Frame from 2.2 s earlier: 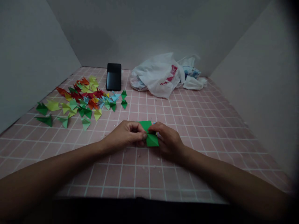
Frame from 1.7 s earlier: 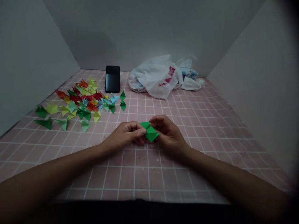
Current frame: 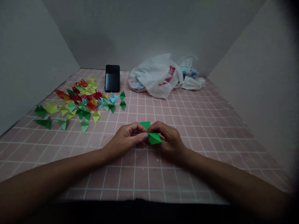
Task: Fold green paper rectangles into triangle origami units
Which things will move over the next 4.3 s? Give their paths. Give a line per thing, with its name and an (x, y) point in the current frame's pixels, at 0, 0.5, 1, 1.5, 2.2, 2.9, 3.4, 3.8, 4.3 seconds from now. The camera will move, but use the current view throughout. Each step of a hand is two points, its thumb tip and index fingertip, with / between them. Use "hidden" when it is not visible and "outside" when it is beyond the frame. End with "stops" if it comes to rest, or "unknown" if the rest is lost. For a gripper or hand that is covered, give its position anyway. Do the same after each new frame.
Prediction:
folded green origami paper: (153, 138) (152, 140) (152, 138) (151, 132) (147, 126) (145, 127) (145, 127) (146, 130) (145, 133)
left hand: (150, 136)/(146, 135) (150, 139)/(143, 139) (149, 137)/(141, 138) (148, 137)/(143, 138) (145, 131)/(140, 132) (147, 135)/(145, 124) (147, 135)/(144, 122) (145, 128)/(142, 126) (145, 135)/(143, 135)
right hand: (148, 136)/(150, 137) (147, 139)/(149, 138) (146, 136)/(147, 127) (152, 131)/(151, 125) (148, 135)/(149, 128) (151, 132)/(147, 134) (151, 130)/(151, 136) (151, 132)/(149, 136) (149, 136)/(149, 141)

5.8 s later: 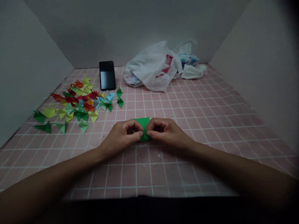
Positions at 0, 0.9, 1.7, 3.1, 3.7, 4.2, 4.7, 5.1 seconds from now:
folded green origami paper: (144, 133) (142, 133) (144, 133) (145, 126) (145, 129) stops
left hand: (144, 134)/(142, 135) (143, 130)/(142, 132) (145, 130)/(142, 133) (147, 131)/(144, 128) (144, 128)/(142, 133) (144, 127)/(140, 132) (146, 128)/(141, 135) (143, 125)/(139, 132)
right hand: (146, 134)/(152, 136) (143, 134)/(148, 137) (145, 132)/(149, 133) (148, 129)/(149, 134) (147, 125)/(152, 136) (144, 128)/(153, 136) (140, 137)/(148, 142) (141, 135)/(147, 141)

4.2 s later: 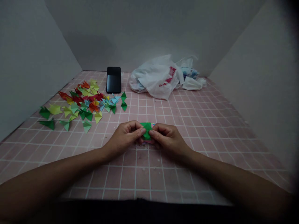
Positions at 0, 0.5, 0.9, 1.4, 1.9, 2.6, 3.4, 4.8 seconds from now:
folded green origami paper: (147, 132) (148, 131) (146, 132) (150, 126) (149, 126) (151, 128) (150, 131) (147, 131)
left hand: (148, 130)/(143, 135) (149, 131)/(144, 137) (147, 129)/(142, 135) (148, 130)/(143, 128) (148, 131)/(143, 128) (146, 132)/(145, 129) (148, 133)/(147, 134) (144, 136)/(145, 131)
right hand: (147, 132)/(155, 140) (143, 139)/(149, 145) (144, 137)/(148, 144) (150, 127)/(152, 129) (148, 130)/(152, 132) (147, 132)/(150, 134) (151, 130)/(153, 133) (149, 134)/(149, 136)

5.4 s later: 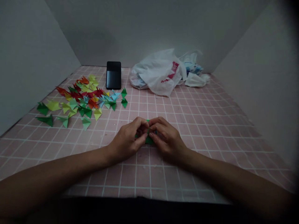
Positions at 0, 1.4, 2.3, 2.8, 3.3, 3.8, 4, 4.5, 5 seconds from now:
folded green origami paper: (149, 132) (148, 131) (148, 130) (148, 127) (150, 126) (150, 130) (149, 130) (147, 126) (148, 124)
left hand: (145, 134)/(147, 131) (147, 131)/(147, 132) (147, 129)/(145, 133) (147, 128)/(143, 120) (151, 132)/(145, 137) (151, 131)/(145, 136) (150, 130)/(143, 136) (149, 128)/(143, 132) (149, 126)/(141, 130)
right hand: (150, 133)/(150, 137) (151, 130)/(153, 134) (151, 130)/(153, 134) (150, 129)/(153, 133) (152, 129)/(153, 132) (153, 126)/(156, 134) (153, 127)/(157, 135) (147, 130)/(153, 137) (149, 123)/(152, 129)

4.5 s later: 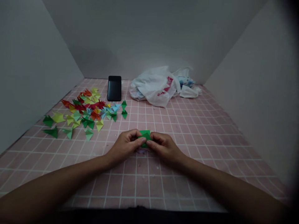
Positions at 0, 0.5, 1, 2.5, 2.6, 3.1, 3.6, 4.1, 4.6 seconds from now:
folded green origami paper: (146, 138) (146, 136) (143, 135) (148, 132) stops
left hand: (148, 140)/(142, 143) (147, 138)/(141, 142) (146, 138)/(138, 144) (121, 88)/(109, 76) (121, 88)/(110, 77) (118, 88)/(105, 76) (121, 89)/(109, 79) stops
right hand: (146, 141)/(151, 148) (147, 135)/(151, 140) (143, 143)/(146, 151) (150, 133)/(156, 141) stops

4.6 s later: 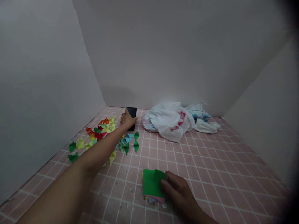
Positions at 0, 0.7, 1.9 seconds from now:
left hand: (136, 118)/(127, 110) (128, 113)/(127, 113) (129, 115)/(127, 116)

